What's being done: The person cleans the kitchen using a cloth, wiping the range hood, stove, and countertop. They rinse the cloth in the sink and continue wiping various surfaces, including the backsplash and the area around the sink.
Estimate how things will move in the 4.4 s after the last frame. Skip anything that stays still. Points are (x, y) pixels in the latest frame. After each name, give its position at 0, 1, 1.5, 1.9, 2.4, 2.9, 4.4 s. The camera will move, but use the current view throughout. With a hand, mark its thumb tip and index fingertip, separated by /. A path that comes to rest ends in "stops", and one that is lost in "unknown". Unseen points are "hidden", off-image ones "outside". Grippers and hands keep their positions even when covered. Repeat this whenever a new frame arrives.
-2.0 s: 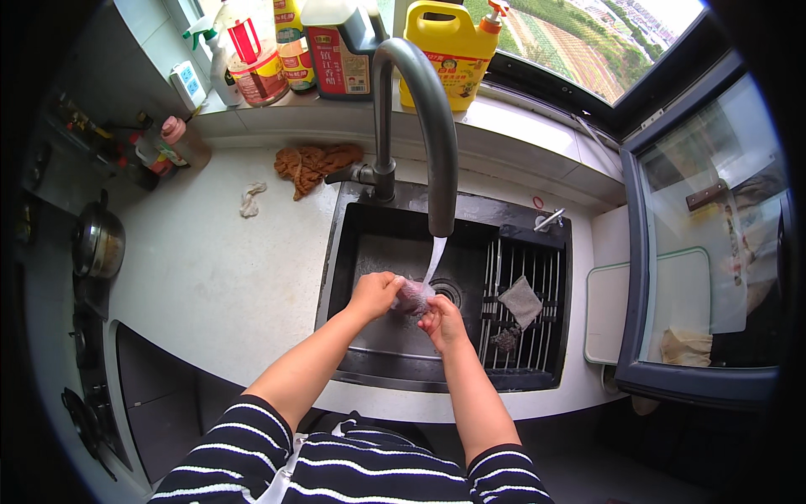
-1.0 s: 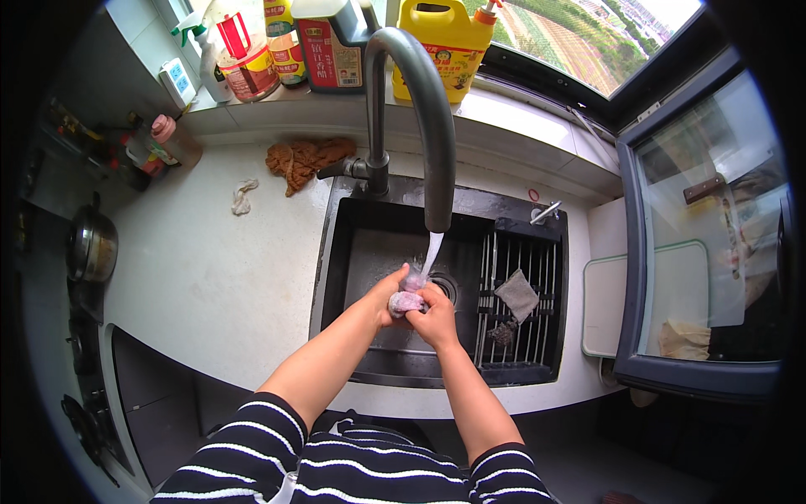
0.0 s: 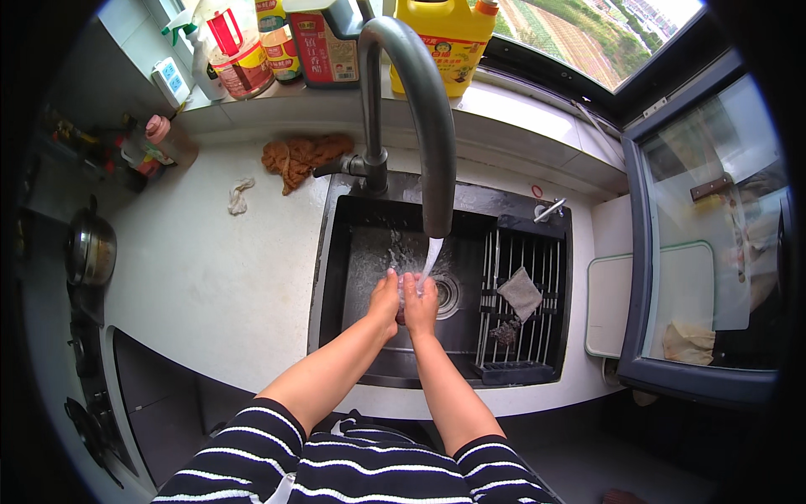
pink and white cloth: (403, 292) (405, 287) (409, 295) (421, 290) (418, 275) (405, 263) (401, 320)
left hand: (391, 269)/(404, 277) (398, 276)/(396, 272) (409, 272)/(423, 286) (396, 272)/(392, 276) (411, 288)/(409, 283) (408, 259)/(423, 277) (421, 342)/(412, 323)
right hand: (405, 279)/(414, 277) (416, 289)/(416, 288) (421, 307)/(412, 305) (453, 311)/(452, 312) (413, 294)/(411, 278) (409, 284)/(406, 284) (394, 301)/(404, 298)

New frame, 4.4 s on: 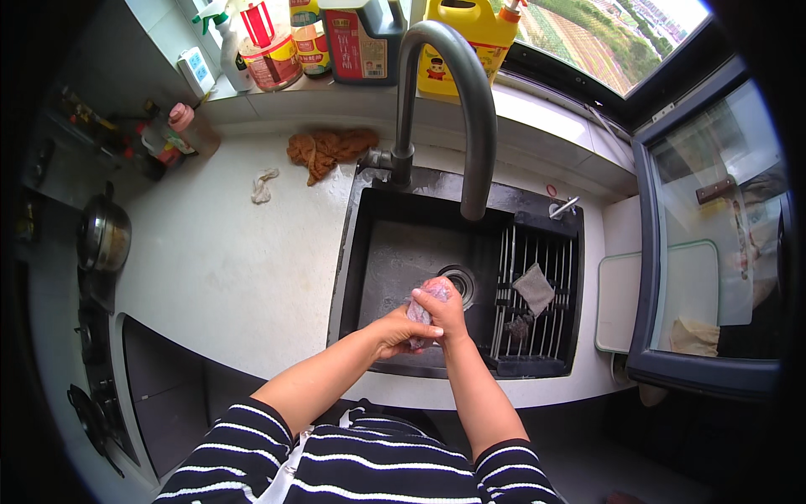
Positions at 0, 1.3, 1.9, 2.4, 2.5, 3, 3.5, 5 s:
pink and white cloth: (423, 310) (439, 332) (435, 326) (429, 307) (421, 312) (456, 326) (422, 342) (85, 386)
left hand: (442, 331)/(432, 314) (449, 360)/(441, 351) (442, 337)/(434, 335) (430, 294)/(433, 305) (411, 286)/(429, 297) (426, 289)/(408, 261) (419, 314)/(421, 290) (90, 382)/(91, 389)
right hand: (417, 291)/(427, 289) (450, 281)/(446, 318) (443, 279)/(443, 308) (462, 285)/(445, 270) (439, 307)/(442, 276) (456, 299)/(463, 283) (459, 322)/(445, 297) (78, 325)/(75, 326)

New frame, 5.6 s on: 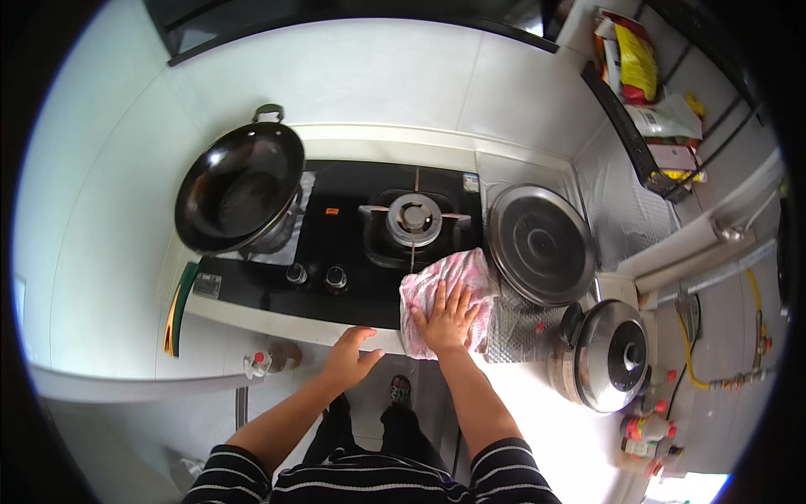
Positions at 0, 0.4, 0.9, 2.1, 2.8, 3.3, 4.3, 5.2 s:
pink and white cloth: (446, 300) (439, 315) (439, 315) (439, 315) (442, 308) (289, 318) (451, 355) (332, 286)
large steel wok lid: (540, 244) (539, 236) (490, 209) (231, 186) (240, 193) stops
left hand: (381, 353)/(373, 331) (429, 327)/(426, 313) (417, 273)/(424, 268) (233, 171)/(222, 158) (307, 282)/(293, 248) (237, 385)/(222, 365) (260, 343)/(253, 327) (305, 298)/(287, 267)
right hand: (409, 317)/(443, 284) (533, 281)/(523, 282) (501, 299)/(500, 288) (362, 291)/(346, 295) (427, 312)/(460, 290) (273, 337)/(274, 313) (451, 372)/(444, 350) (331, 292)/(339, 272)

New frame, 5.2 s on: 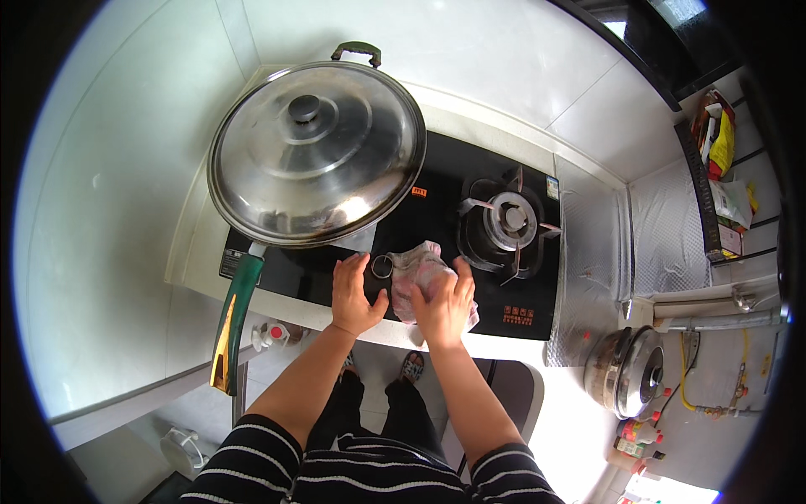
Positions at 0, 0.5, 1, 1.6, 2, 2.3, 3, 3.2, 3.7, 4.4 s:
pink and white cloth: (428, 285) (426, 282) (464, 299) (435, 313) (469, 302) (422, 193) (398, 256) (412, 276) (421, 202) (455, 281)
right hand: (418, 288)/(435, 268) (427, 265)/(432, 258) (416, 294)/(452, 264) (400, 301)/(399, 276) (477, 282)/(483, 264) (400, 198)/(411, 169) (372, 263)/(375, 249) (387, 289)/(391, 272) (409, 206)/(412, 191) (462, 312)/(461, 312)

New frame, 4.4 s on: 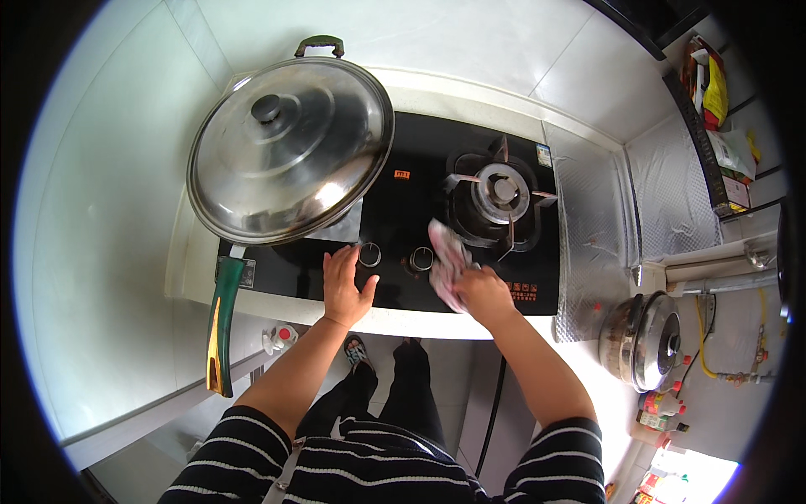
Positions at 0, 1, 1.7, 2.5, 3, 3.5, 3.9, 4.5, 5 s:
pink and white cloth: (450, 262) (387, 208) (403, 141) (530, 144) (554, 197) (569, 149) (564, 147) (585, 191) (574, 198)
left hand: (376, 277)/(358, 247) (347, 297)/(346, 274) (360, 300)/(355, 273) (504, 232)/(500, 209) (494, 241)/(496, 234) (494, 243)/(499, 235) (489, 243)/(496, 235) (556, 281)/(565, 254) (539, 300)/(548, 261)
right hand: (461, 294)/(460, 294) (410, 231)/(394, 216) (431, 162)/(404, 142) (542, 158)/(532, 143) (550, 208)/(553, 202) (551, 157)/(555, 149) (547, 158)/(557, 147) (569, 203)/(581, 192) (560, 207)/(570, 195)

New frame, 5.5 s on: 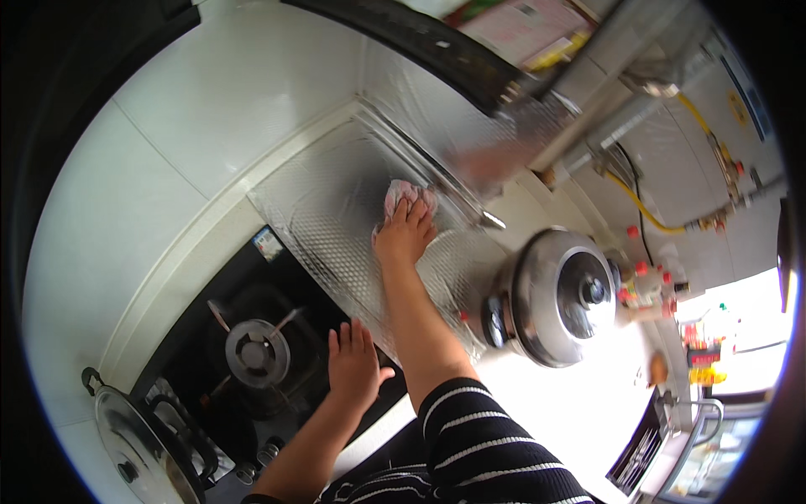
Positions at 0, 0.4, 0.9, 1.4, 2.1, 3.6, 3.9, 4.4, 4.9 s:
pink and white cloth: (407, 209) (465, 337) (453, 361) (465, 361) (447, 439) hidden hidden hidden hidden
left hand: (389, 373)/(363, 330) (380, 363)/(359, 323) (439, 384)/(446, 358) (407, 393)/(407, 374) (393, 433)/(385, 391) unknown
right hand: (387, 223)/(409, 200) (446, 354)/(461, 327) (453, 380)/(467, 359) (452, 384)/(464, 366) (454, 440)/(451, 422) unknown

